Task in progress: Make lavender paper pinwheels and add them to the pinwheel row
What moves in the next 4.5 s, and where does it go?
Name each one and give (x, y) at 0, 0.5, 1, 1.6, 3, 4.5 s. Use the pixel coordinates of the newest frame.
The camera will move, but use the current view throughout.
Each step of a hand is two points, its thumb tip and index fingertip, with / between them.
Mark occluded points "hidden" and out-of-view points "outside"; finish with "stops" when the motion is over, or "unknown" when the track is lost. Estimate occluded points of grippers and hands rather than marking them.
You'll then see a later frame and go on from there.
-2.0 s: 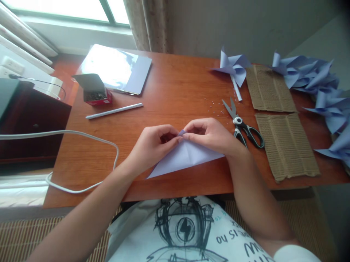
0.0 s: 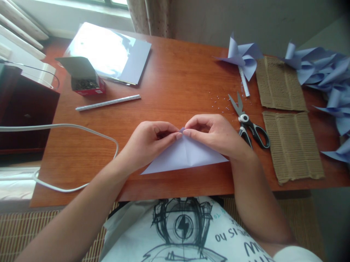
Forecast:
lavender paper square: (185, 153) (184, 154) (184, 155) (185, 155) (182, 134) (182, 133)
left hand: (181, 137)/(182, 140) (182, 137)/(181, 143) (182, 140)/(180, 143) (183, 138)/(181, 143) (193, 166)/(190, 144) (203, 186)/(190, 145)
right hand: (183, 133)/(184, 135) (186, 134)/(183, 136) (185, 134)/(184, 136) (186, 134)/(183, 136) (187, 118)/(185, 121) (186, 118)/(186, 119)

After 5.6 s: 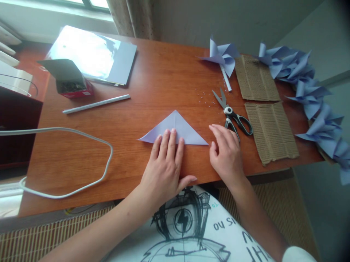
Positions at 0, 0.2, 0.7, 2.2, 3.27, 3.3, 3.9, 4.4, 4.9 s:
lavender paper square: (175, 128) (176, 129) (174, 130) (178, 131) (180, 139) (179, 139) (186, 141) (194, 130) (182, 118)
left hand: (198, 177)/(183, 140) (198, 177)/(183, 139) (185, 175)/(177, 140) (165, 170)/(164, 144) (169, 157)/(173, 144) (169, 157)/(173, 144) (170, 156)/(180, 149) (173, 137)/(179, 134) (178, 121)/(176, 123)
right hand: (216, 142)/(208, 125) (207, 145)/(197, 131) (191, 148)/(187, 127) (197, 138)/(194, 124) (184, 137)/(182, 124) (184, 137)/(181, 123) (195, 134)/(187, 124) (234, 109)/(208, 116) (198, 126)/(192, 119)

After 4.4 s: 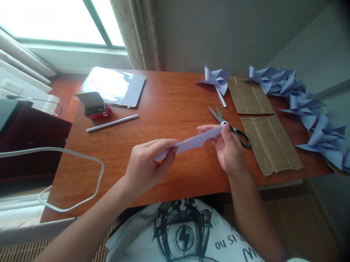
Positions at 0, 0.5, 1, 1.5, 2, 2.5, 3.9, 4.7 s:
lavender paper square: (191, 143) (182, 133) (186, 137) (183, 148) (185, 147) (187, 152) (192, 151) (193, 153)
left hand: (174, 149)/(179, 147) (178, 135)/(177, 137) (183, 140)/(184, 142) (176, 132)/(182, 143) (185, 145)/(186, 141) (186, 151)/(188, 140) (182, 140)/(178, 141) (180, 139)/(179, 141)
right hand: (224, 125)/(204, 131) (196, 140)/(191, 134) (193, 139)/(191, 130) (199, 143)/(192, 140) (205, 152)/(194, 142) (187, 146)/(187, 143) (195, 142)/(196, 143) (194, 142)/(197, 145)

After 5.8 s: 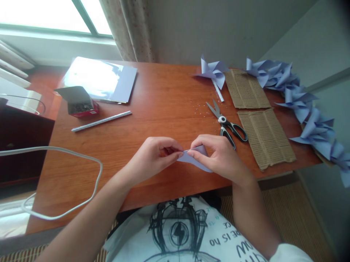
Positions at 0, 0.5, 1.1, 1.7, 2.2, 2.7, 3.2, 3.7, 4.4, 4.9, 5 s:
lavender paper square: (196, 157) (193, 147) (195, 149) (192, 148) (189, 147) (183, 144) (182, 130) (168, 128) (173, 131) (166, 128) (166, 127)
black and white scissors: (224, 122) (224, 122) (224, 122) (224, 122) (224, 122) (224, 122) (224, 122) (224, 122) (225, 119) (201, 135) (199, 136)
left hand: (183, 154)/(183, 157) (181, 147)/(179, 149) (181, 148)/(180, 150) (180, 147)/(178, 149) (176, 145)/(174, 146) (170, 140)/(168, 141) (158, 122)/(158, 121) (173, 134)/(171, 139) (176, 137)/(177, 136) (168, 132)/(169, 131) (169, 132)/(169, 132)
right hand: (189, 152)/(193, 155) (196, 142)/(198, 142) (199, 136)/(200, 139) (196, 134)/(196, 140) (193, 135)/(193, 139) (192, 143)/(192, 150) (191, 143)/(191, 148) (216, 134)/(214, 130) (226, 134)/(230, 121) (199, 150)/(192, 137) (198, 151)/(191, 139)

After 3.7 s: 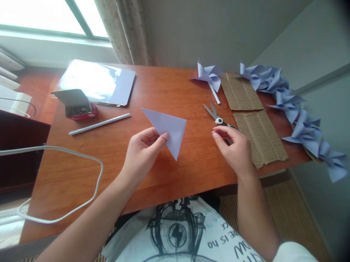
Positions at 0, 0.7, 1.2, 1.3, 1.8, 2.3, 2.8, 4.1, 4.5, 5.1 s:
black and white scissors: (220, 122) (222, 120) (199, 136) (198, 137) (193, 139) (195, 140) (196, 138) hidden (223, 124) (221, 123)
left hand: (173, 135)/(171, 141) (176, 138)/(177, 137) (168, 134)/(169, 133) (169, 134)/(169, 133) (170, 134)/(171, 136) (170, 134)/(170, 136) (171, 134)/(170, 135) stops
right hand: (214, 135)/(212, 131) (223, 135)/(227, 122) (199, 150)/(191, 138) (197, 152)/(190, 141) (193, 155)/(185, 144) (187, 156)/(190, 139) (189, 155)/(194, 138) unknown

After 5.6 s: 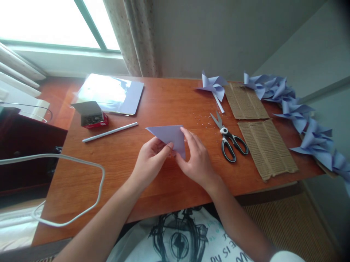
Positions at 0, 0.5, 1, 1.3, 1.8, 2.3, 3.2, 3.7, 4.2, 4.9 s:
lavender paper square: (172, 137) (175, 135) (174, 135) (173, 134) (173, 134) (172, 136) (180, 141) (189, 143) (185, 146) (179, 146)
left hand: (177, 143)/(176, 141) (182, 145)/(179, 139) (181, 144)/(179, 139) (180, 145)/(179, 138) (180, 145)/(179, 138) (180, 144)/(177, 137) (175, 146)/(173, 125) (181, 150)/(179, 135) (185, 157)/(182, 135) (180, 146)/(175, 132)
right hand: (176, 151)/(180, 126) (178, 150)/(187, 125) (178, 151)/(189, 125) (177, 152)/(188, 125) (177, 151)/(187, 125) (180, 150)/(186, 127) (189, 153)/(181, 131) (184, 148)/(184, 130) (181, 148)/(205, 119) (192, 143)/(183, 141)

